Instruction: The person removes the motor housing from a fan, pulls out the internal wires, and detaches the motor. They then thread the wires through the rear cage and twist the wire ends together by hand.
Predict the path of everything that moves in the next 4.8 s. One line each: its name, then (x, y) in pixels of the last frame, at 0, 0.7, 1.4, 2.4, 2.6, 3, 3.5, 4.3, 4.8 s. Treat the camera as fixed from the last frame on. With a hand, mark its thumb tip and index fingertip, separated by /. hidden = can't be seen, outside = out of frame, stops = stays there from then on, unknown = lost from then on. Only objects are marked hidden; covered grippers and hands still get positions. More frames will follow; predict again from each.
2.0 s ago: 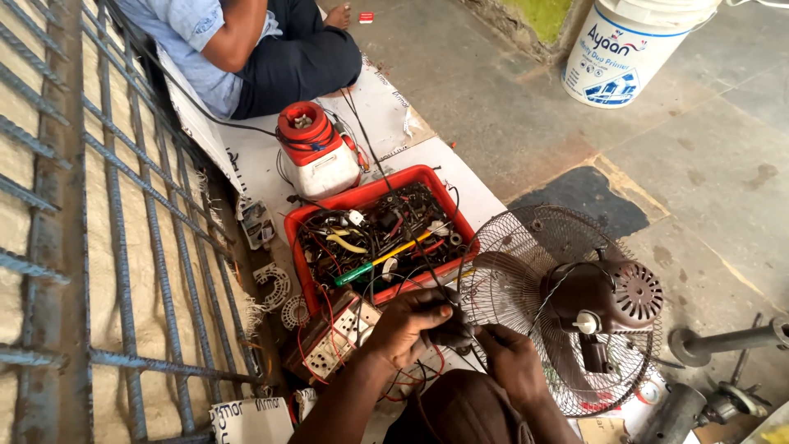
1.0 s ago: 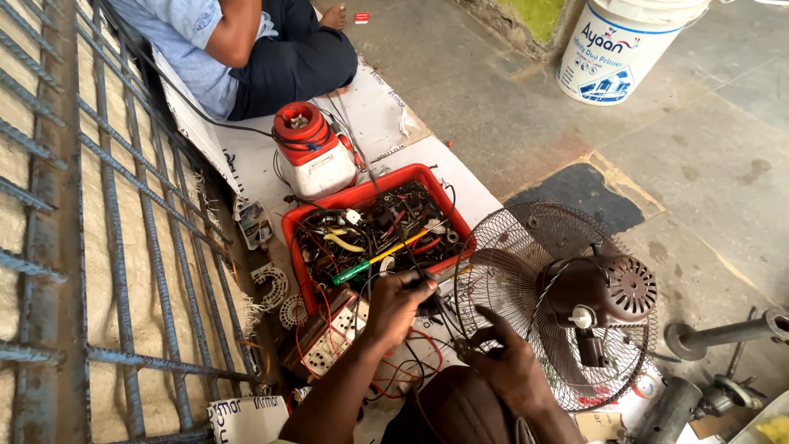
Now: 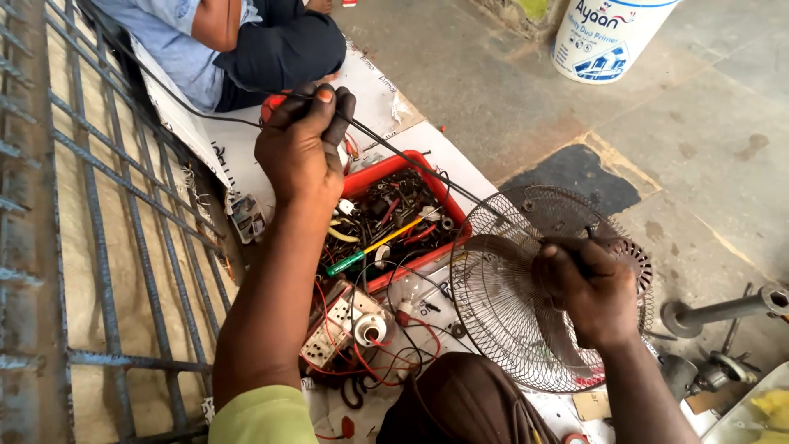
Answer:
long black fan wires: (419, 168) (434, 181) (472, 253) (429, 252) (437, 217) (443, 246) (457, 249) (481, 238) (480, 271)
left hand: (325, 97)/(317, 92) (446, 191)/(449, 188) (477, 247)/(473, 246) (425, 228)/(428, 222) (437, 224)/(449, 220) (461, 247)/(457, 256) (465, 241)/(465, 256) (478, 219)/(484, 221) (472, 275)/(480, 251)
right hand: (548, 255)/(544, 250) (496, 283)/(493, 268) (529, 283)/(485, 298) (520, 279)/(514, 276) (486, 301)/(482, 293) (543, 281)/(511, 265) (563, 275)/(562, 261) (544, 286)/(549, 271) (537, 290)/(525, 284)

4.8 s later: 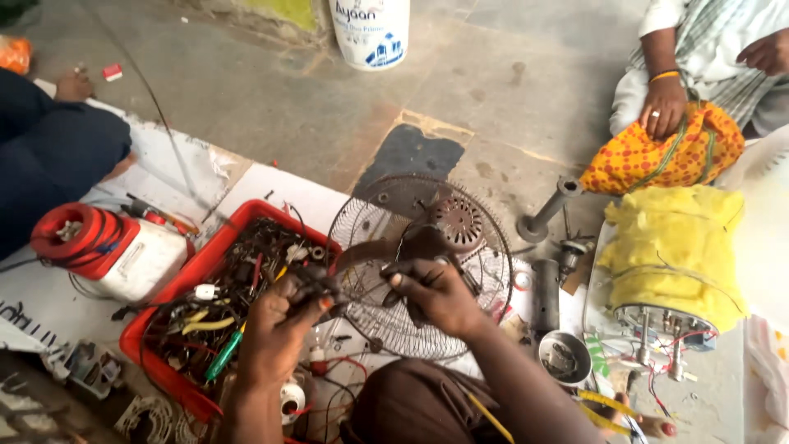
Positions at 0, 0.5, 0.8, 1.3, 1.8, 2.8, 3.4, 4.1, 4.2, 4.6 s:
long black fan wires: (339, 294) (336, 298) (336, 287) (352, 283) (259, 249) (305, 274) (351, 291) (346, 256) (344, 254) (336, 259)
left hand: (329, 304)/(328, 277) (333, 293)/(327, 291) (336, 284)/(336, 283) (353, 296)/(350, 283) (187, 251)/(186, 245) (315, 275)/(319, 278) (341, 298)/(343, 295) (309, 333)/(313, 329) (302, 337)/(307, 333) (283, 334)/(298, 326)
right hand: (397, 282)/(387, 281) (379, 319)/(377, 315) (351, 315)/(347, 294) (374, 285)/(374, 288) (348, 283)/(343, 263) (344, 295)/(345, 294) (361, 288)/(367, 295) (415, 243)/(411, 249) (411, 249)/(412, 256) (401, 271)/(396, 277)

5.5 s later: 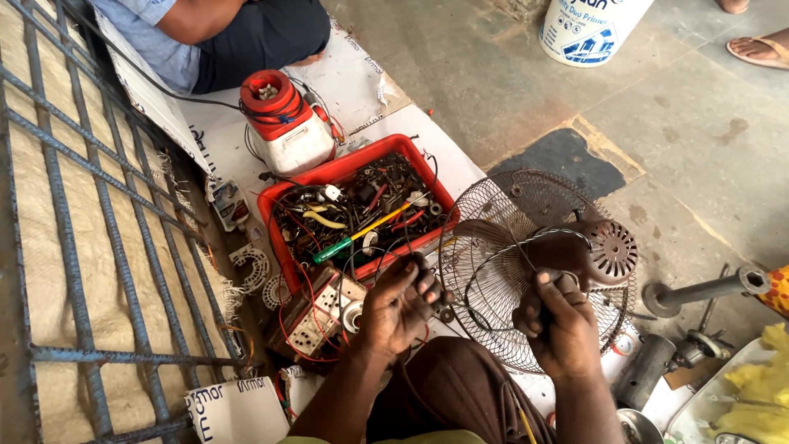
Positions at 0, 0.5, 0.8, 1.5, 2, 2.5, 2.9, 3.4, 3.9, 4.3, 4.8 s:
long black fan wires: (512, 244) (474, 277) (474, 279) (434, 266) (472, 266) (454, 270) (471, 278) (484, 298) (495, 287) (483, 298) (486, 316)
left hand: (410, 267)/(423, 267) (469, 299)/(483, 271) (467, 287)/(476, 281) (384, 230)/(389, 223) (468, 256)/(468, 248) (464, 273)/(462, 277) (473, 298)/(467, 272) (453, 313)/(445, 311) (478, 294)/(452, 246) (469, 272)/(485, 251) (465, 266)/(470, 257)
right hand: (547, 279)/(540, 279) (492, 314)/(484, 302) (486, 318)/(478, 303) (579, 338)/(585, 329) (478, 325)/(499, 278) (473, 310)/(478, 300) (484, 315)/(477, 307) (495, 297)/(494, 294) (500, 299)/(491, 303) (484, 309)/(465, 323) (462, 343)/(455, 333)

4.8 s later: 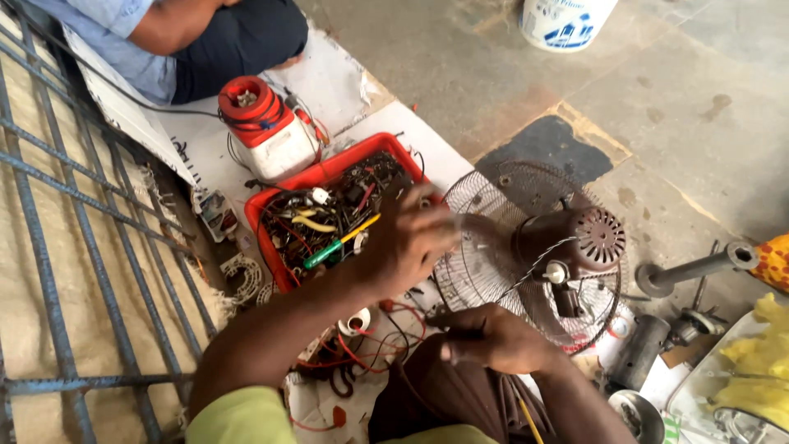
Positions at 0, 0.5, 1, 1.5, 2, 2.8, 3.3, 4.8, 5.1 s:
long black fan wires: (475, 296) (469, 272) (472, 289) (438, 279) (434, 280) (440, 268) (453, 276) (464, 279) (452, 283)
left hand: (450, 249)/(453, 239) (455, 253)/(450, 217) (459, 289)/(466, 270) (440, 280)/(445, 258) (429, 277)/(379, 226) (441, 277)/(426, 245) (446, 300)/(444, 289) (468, 297)/(472, 291) (454, 284)/(463, 283)
right hand: (453, 325)/(447, 316) (475, 294)/(476, 309) (471, 311)/(468, 316) (450, 295)/(438, 308) (455, 289)/(453, 271) (470, 289)/(473, 273) (486, 279)/(493, 263) (477, 295)/(477, 288) (463, 317)/(461, 297)

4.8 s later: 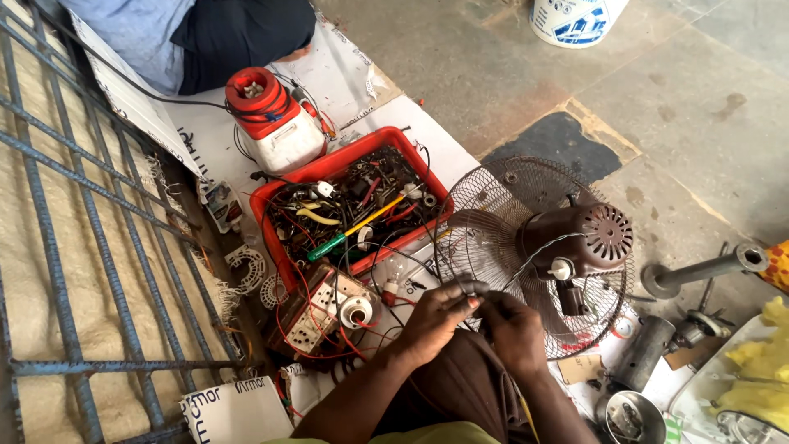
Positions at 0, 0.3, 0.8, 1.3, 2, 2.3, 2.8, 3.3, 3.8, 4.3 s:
long black fan wires: (473, 286) (461, 290) (405, 251) (423, 209) (443, 218) (443, 274) (446, 271) (442, 256) (446, 269) (454, 265)
left hand: (477, 305)/(482, 299) (462, 291)/(472, 290) (355, 203)/(361, 196) (407, 196)/(422, 195) (436, 220)/(448, 216) (479, 309)/(484, 321) (448, 286)/(457, 286) (462, 292)/(465, 295) (441, 292)/(445, 290) (436, 281)/(427, 256)
right hand: (486, 303)/(485, 296) (471, 325)/(470, 305) (501, 329)/(501, 347) (456, 311)/(448, 302) (490, 325)/(491, 294) (463, 272)/(467, 263) (474, 267)/(468, 259) (451, 264)/(445, 256) (456, 262)/(454, 256) (479, 265)/(474, 253)

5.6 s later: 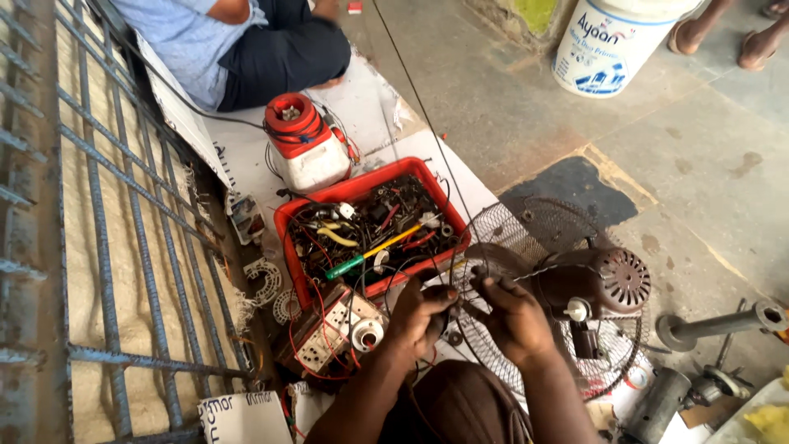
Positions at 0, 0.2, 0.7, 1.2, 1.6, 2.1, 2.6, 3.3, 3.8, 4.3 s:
left hand: (453, 294)/(449, 281) (459, 312)/(469, 311) (451, 302)/(455, 285) (459, 298)/(456, 274) (483, 333)/(490, 327) (460, 300)/(464, 290) (463, 295)/(464, 282) (481, 315)/(492, 314) (473, 295)/(468, 274) (463, 292)/(449, 256)
right hand: (485, 289)/(477, 274) (471, 284)/(471, 271) (491, 281)/(487, 268) (497, 282)/(477, 256) (470, 300)/(460, 282) (490, 265)/(480, 251) (495, 270)/(483, 254) (473, 268)/(467, 245) (507, 254)/(495, 239) (512, 264)/(500, 248)

